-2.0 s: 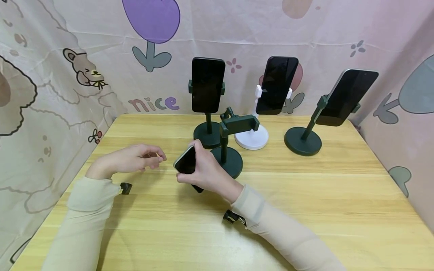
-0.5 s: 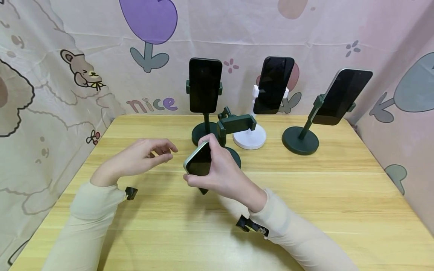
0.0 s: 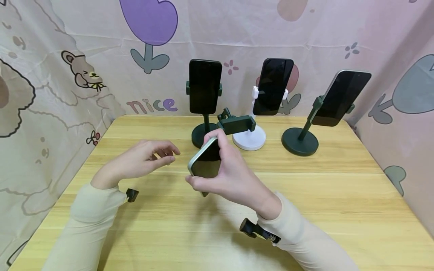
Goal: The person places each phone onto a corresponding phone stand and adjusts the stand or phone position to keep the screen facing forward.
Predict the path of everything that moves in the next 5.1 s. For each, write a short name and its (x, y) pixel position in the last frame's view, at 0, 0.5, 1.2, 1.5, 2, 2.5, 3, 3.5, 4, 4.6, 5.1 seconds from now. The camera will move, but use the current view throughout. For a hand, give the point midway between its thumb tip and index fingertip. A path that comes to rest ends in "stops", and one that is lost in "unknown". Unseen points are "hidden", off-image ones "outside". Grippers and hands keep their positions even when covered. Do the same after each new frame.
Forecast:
phone with pale green frame: (206, 163) (219, 158) (232, 147) (242, 138) (249, 122) (254, 109) (260, 98) (265, 89) (266, 90) (261, 93) (261, 92)
dark green phone stand: (226, 128) (226, 128) (226, 128) (226, 128) (226, 128) (226, 128) (226, 128) (226, 128) (226, 148) stops
left hand: (171, 158) (171, 159) (176, 163) (180, 162) (191, 153) (199, 145) (205, 138) (214, 135) (219, 132) stops
right hand: (191, 164) (202, 158) (217, 145) (231, 135) (240, 116) (246, 101) (254, 85) (261, 74) (262, 75) (256, 81) (254, 77)

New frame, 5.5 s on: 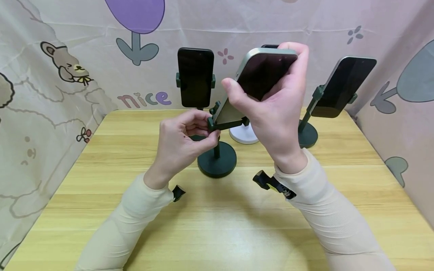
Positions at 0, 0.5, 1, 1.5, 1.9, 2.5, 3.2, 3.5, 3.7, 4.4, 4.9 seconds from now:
phone with pale green frame: (253, 84) (248, 85) (244, 87) (242, 86) (240, 86) (239, 91) (234, 102) (231, 103) (231, 103) (228, 110) (227, 117)
right hand: (243, 66) (236, 67) (233, 69) (230, 69) (226, 68) (224, 74) (228, 85) (236, 79) (234, 79) (233, 90) (230, 98)

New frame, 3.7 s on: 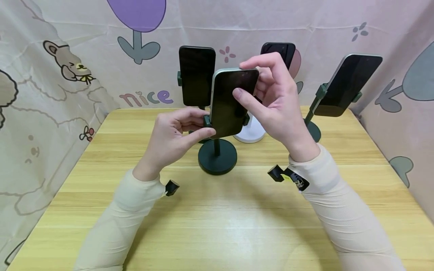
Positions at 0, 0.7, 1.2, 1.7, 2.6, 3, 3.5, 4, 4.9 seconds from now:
phone with pale green frame: (233, 102) (229, 109) (228, 116) (228, 118) (227, 117) (228, 118) (226, 119) stops
left hand: (207, 126) (206, 126) (206, 126) (206, 127) (203, 125) (203, 126) (201, 126) (202, 128) (201, 114)
right hand: (235, 78) (234, 89) (231, 97) (232, 101) (233, 120) (226, 135) (222, 133) (223, 134) (226, 140)

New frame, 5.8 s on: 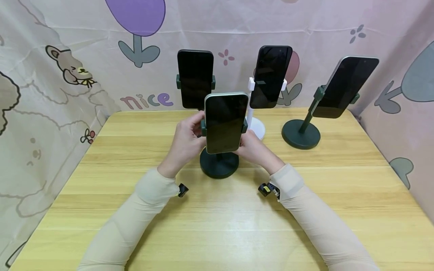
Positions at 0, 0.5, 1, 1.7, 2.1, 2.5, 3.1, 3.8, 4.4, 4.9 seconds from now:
phone with pale green frame: (225, 123) (225, 123) (219, 126) (204, 126) (195, 127) (185, 127) (168, 124) (152, 114) (142, 103) (134, 95)
dark green phone stand: (219, 157) (218, 158) (217, 160) (208, 159) (202, 160) (195, 160) (184, 158) (169, 148) (160, 138) (153, 131)
left hand: (210, 126) (211, 125) (209, 127) (194, 130) (185, 131) (175, 132) (160, 130) (141, 124) (132, 112) (125, 105)
right hand: (223, 144) (223, 146) (222, 146) (217, 147) stops

